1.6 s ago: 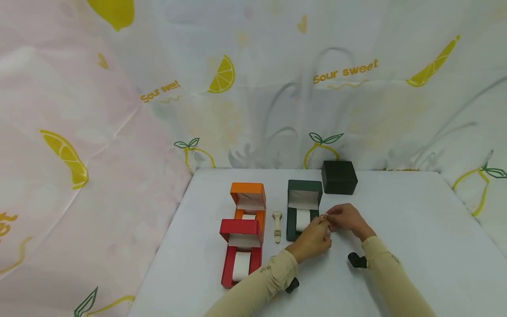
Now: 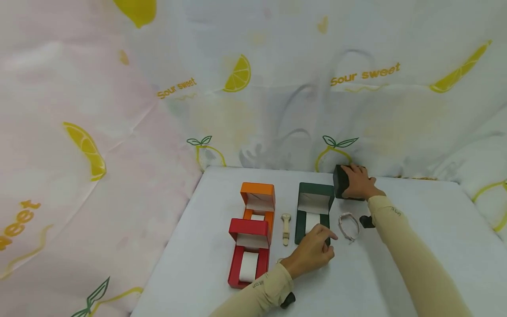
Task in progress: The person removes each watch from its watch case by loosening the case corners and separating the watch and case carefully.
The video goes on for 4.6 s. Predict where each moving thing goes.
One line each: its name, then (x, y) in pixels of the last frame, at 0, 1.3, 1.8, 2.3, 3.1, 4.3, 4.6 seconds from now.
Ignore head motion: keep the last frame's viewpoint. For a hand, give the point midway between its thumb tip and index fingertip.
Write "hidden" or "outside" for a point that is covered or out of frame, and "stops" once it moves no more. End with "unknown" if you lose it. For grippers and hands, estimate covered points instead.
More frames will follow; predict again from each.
pink wristwatch: (349, 226) (349, 226) (349, 226) (349, 226) (342, 224) (337, 220) (336, 224)
black watch case: (349, 182) (359, 219) (325, 278) (320, 279) stops
left hand: (331, 245) (314, 248) (311, 269) (308, 273) stops
right hand: (340, 179) (352, 221) (313, 278) (312, 263) (342, 216) (332, 221) (335, 227)

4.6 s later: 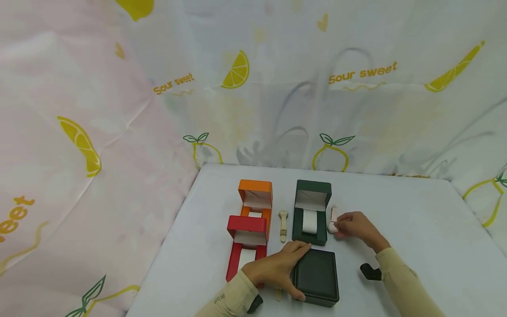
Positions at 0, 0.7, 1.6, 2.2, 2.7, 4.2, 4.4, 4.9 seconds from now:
left hand: (306, 271) (306, 271) (299, 270) (298, 269) (295, 268) (313, 286) (310, 287) (321, 283)
right hand: (331, 224) (334, 222) (320, 281) (321, 267) (329, 248) (339, 245) (341, 246) (334, 278)

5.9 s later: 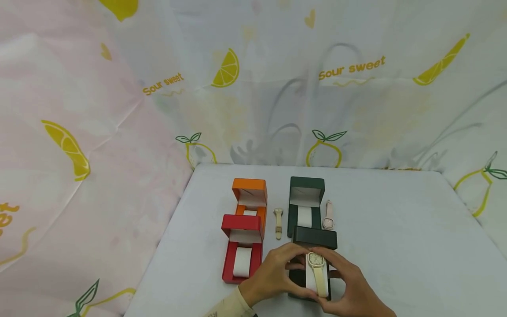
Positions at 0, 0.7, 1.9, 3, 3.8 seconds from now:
cream wristwatch with rounded square face: (318, 270) (322, 271) (343, 256) (338, 264) hidden
right hand: (312, 272) (316, 272) (337, 250) (336, 265) unknown

